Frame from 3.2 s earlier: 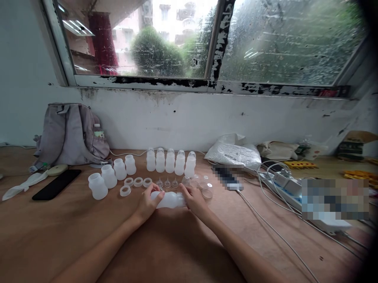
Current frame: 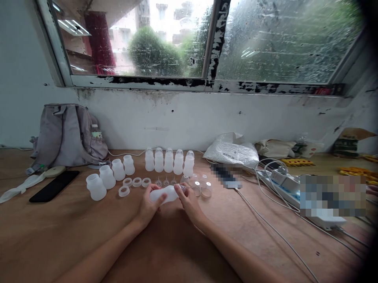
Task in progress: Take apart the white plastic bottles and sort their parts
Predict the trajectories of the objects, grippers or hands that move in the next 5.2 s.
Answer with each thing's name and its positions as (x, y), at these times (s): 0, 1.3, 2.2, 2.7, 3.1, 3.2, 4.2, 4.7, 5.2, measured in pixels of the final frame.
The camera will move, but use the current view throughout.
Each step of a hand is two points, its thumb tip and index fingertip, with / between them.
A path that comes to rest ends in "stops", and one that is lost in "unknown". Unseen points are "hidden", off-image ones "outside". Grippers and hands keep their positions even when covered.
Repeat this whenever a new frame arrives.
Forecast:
white plastic bottle body: (162, 196) (168, 216) (167, 200) (140, 160) stops
white plastic screw ring: (175, 191) (179, 193) (179, 192) (172, 200) (172, 200) (172, 200) (172, 199) (163, 202) (162, 201)
clear silicone nipple: hidden (182, 186) (181, 189) (174, 198) (174, 197) (174, 197) (173, 198) (165, 201) (165, 200)
left hand: (165, 195)/(161, 191) (169, 208)/(180, 215) (169, 194)/(169, 184) (142, 154)/(140, 150) (142, 156)/(141, 153) (141, 157)/(140, 155) (148, 173)/(147, 162) (163, 209)/(164, 194) (158, 208)/(162, 195)
right hand: (178, 186)/(178, 193) (185, 181)/(185, 188) (186, 183)/(182, 186) (171, 198)/(172, 195) (172, 199)/(172, 196) (172, 199)/(172, 196) (172, 198)/(172, 195) (167, 202)/(164, 197) (169, 206)/(165, 200)

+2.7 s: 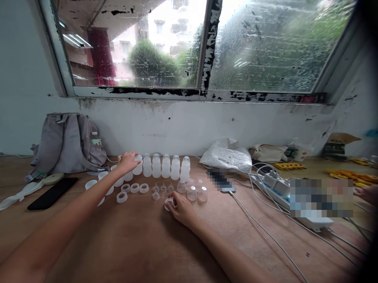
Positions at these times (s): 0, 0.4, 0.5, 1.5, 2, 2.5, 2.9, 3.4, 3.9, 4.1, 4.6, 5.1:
white plastic screw ring: (168, 204) (169, 204) (169, 204) (169, 204) (159, 206) (158, 206) (157, 210) (151, 209) (136, 199) (137, 199) (133, 196) (134, 195)
clear silicone nipple: (170, 203) (171, 202) (170, 202) (170, 203) (161, 206) (162, 205) (163, 209) (165, 201) (164, 195) stops
left hand: (140, 160)/(138, 156) (140, 163)/(139, 160) (139, 163)/(138, 161) (145, 179)/(145, 168) (160, 214)/(161, 199) (155, 212)/(159, 200) (156, 216)/(161, 204) (152, 218)/(154, 206) (137, 205)/(138, 193) (138, 205)/(139, 197) (134, 200)/(134, 190) (138, 198)/(139, 185)
right hand: (168, 203)/(169, 200) (168, 203)/(168, 201) (168, 204)/(168, 201) (169, 203)/(169, 200) (163, 207)/(160, 202) (166, 211)/(162, 205) (166, 215)/(163, 208) (171, 211)/(164, 207) (166, 197)/(165, 193) (168, 197)/(166, 193) stops

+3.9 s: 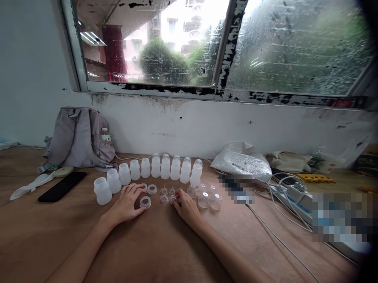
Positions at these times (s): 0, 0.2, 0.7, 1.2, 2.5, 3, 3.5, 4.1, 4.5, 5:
white plastic bottle body: (156, 168) (156, 168) (156, 168) (156, 168) (156, 168) (151, 171) (168, 204) (170, 231) (166, 226) (162, 214)
clear plastic bottle cap: (156, 156) (156, 156) (156, 156) (156, 156) (156, 156) (152, 161) (180, 194) (186, 201) (202, 183) (194, 199)
white plastic screw ring: (156, 160) (156, 160) (156, 160) (156, 160) (156, 160) (152, 164) (176, 196) (182, 208) (174, 202) (166, 193)
clear silicone nipple: hidden hidden hidden hidden hidden hidden hidden hidden (177, 194) (167, 185)
left hand: (145, 207)/(146, 195) (146, 207)/(147, 199) (141, 201)/(142, 191) (146, 200)/(147, 186) (159, 159)/(158, 152) (157, 168)/(155, 158) (171, 212)/(170, 195) (177, 221)/(185, 222) (169, 213)/(181, 212) (165, 202)/(173, 201)
right hand: (176, 201)/(175, 197) (177, 201)/(176, 197) (179, 201)/(177, 198) (180, 201)/(176, 197) (182, 200)/(178, 197) (181, 200)/(177, 199) (182, 196)/(180, 186) (188, 189)/(186, 198) (209, 177)/(204, 175) (192, 199)/(193, 195)

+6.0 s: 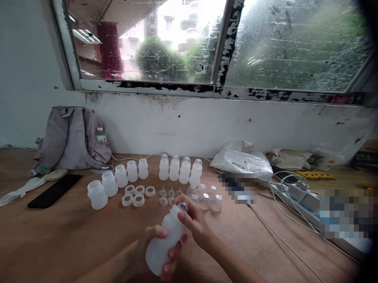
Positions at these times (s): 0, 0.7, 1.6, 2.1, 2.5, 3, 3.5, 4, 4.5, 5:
white plastic bottle body: (164, 244) (163, 231) (169, 219) (169, 217) (153, 173) (153, 169) stops
white plastic screw ring: (179, 212) (178, 209) (181, 195) (180, 197) (178, 205) (170, 222) (170, 220) (166, 217) (163, 222) (160, 220)
clear silicone nipple: (183, 207) (183, 202) (186, 194) (185, 195) (181, 202) (173, 219) (172, 218) (169, 215) (165, 220) (165, 215)
left hand: (165, 229)/(182, 238) (165, 208)/(181, 223) (175, 224)/(172, 206) (168, 224)/(172, 208) (154, 174)/(151, 166) (156, 168)/(154, 163) (155, 167)/(155, 158) (166, 227)/(167, 207) (165, 229)/(167, 206) (160, 225)/(164, 204)
right hand: (177, 211)/(175, 210) (182, 193)/(183, 198) (191, 188)/(186, 187) (189, 191)/(183, 190) (182, 197)/(178, 198) (169, 221)/(168, 215) (170, 219)/(169, 215) (171, 212)/(164, 211) (173, 224)/(159, 212) (175, 221)/(162, 211)

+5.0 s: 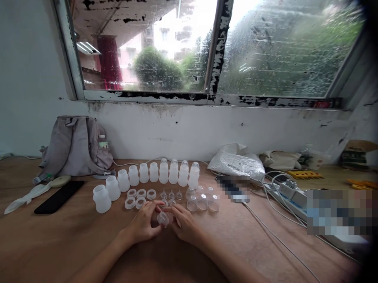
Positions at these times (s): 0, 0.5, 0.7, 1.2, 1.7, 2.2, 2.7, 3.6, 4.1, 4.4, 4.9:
white plastic bottle body: (164, 174) (164, 174) (164, 174) (164, 174) (164, 174) (164, 174) (164, 174) (160, 201) (159, 210) (164, 207) (176, 221)
clear plastic bottle cap: (164, 162) (164, 162) (164, 162) (164, 162) (164, 162) (164, 162) (164, 162) (162, 186) (158, 192) (166, 192) (185, 205)
white plastic screw ring: (162, 219) (153, 204) (152, 204) (151, 203) (152, 200) stops
white plastic screw ring: (164, 166) (164, 166) (164, 166) (164, 166) (164, 166) (164, 166) (164, 166) (161, 190) (158, 198) (165, 197) (182, 210)
clear silicone nipple: (167, 215) (180, 202) stops
left hand: (162, 224)/(165, 205) (153, 208)/(153, 207) (152, 208)/(152, 207) (152, 206)/(150, 195) (153, 206)/(154, 191) (153, 205)/(154, 189) (158, 185)/(157, 171) (164, 195)/(167, 184) (166, 208)/(157, 188) (171, 216)/(165, 197) (179, 232)/(180, 208)
right hand: (176, 220)/(164, 211) (182, 203)/(178, 197) (182, 204)/(178, 197) (184, 204)/(179, 197) (186, 204)/(181, 194) (190, 200)/(184, 193) (189, 199)/(185, 193) (194, 198)/(187, 190) (188, 198)/(189, 187) (189, 197)/(189, 188) (185, 200)/(181, 195)

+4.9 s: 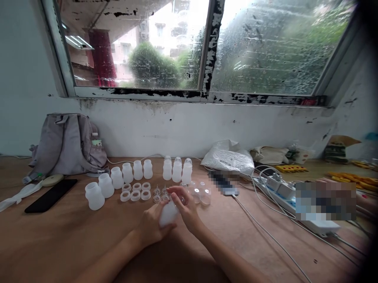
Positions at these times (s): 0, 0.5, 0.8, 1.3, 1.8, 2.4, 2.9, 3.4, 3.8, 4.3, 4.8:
white plastic bottle body: (168, 215) (168, 232) (167, 223) (158, 210) (157, 210) (165, 225) (147, 209) (156, 218) (160, 210) (156, 193) (158, 168)
clear plastic bottle cap: (176, 199) (182, 205) (180, 195) (204, 190) (206, 202) (210, 208) stops
white plastic screw ring: (174, 204) (179, 211) (177, 202) (159, 190) (158, 191) (167, 202) (155, 184) (166, 197) (173, 184) (174, 191) (160, 219)
clear silicone nipple: hidden hidden hidden (159, 184) (158, 184) (157, 179) (157, 175) (169, 190) (177, 183) (179, 188) (163, 215)
left hand: (170, 225)/(171, 202) (173, 217)/(183, 220) (168, 207)/(181, 215) (158, 200)/(164, 200) (161, 202)/(161, 199) (173, 219)/(172, 210) (147, 196)/(161, 196) (159, 199)/(168, 208) (162, 207)/(162, 193) (159, 198)/(157, 186) (161, 168)/(158, 163)
right hand: (175, 194)/(171, 190) (180, 186)/(176, 183) (175, 182)/(173, 178) (202, 190)/(205, 184) (202, 203)/(202, 193) (160, 193)/(159, 190) (172, 185)/(171, 185) (171, 185)/(170, 190) (181, 179)/(177, 178) (180, 182)/(177, 184) (160, 209)/(159, 213)

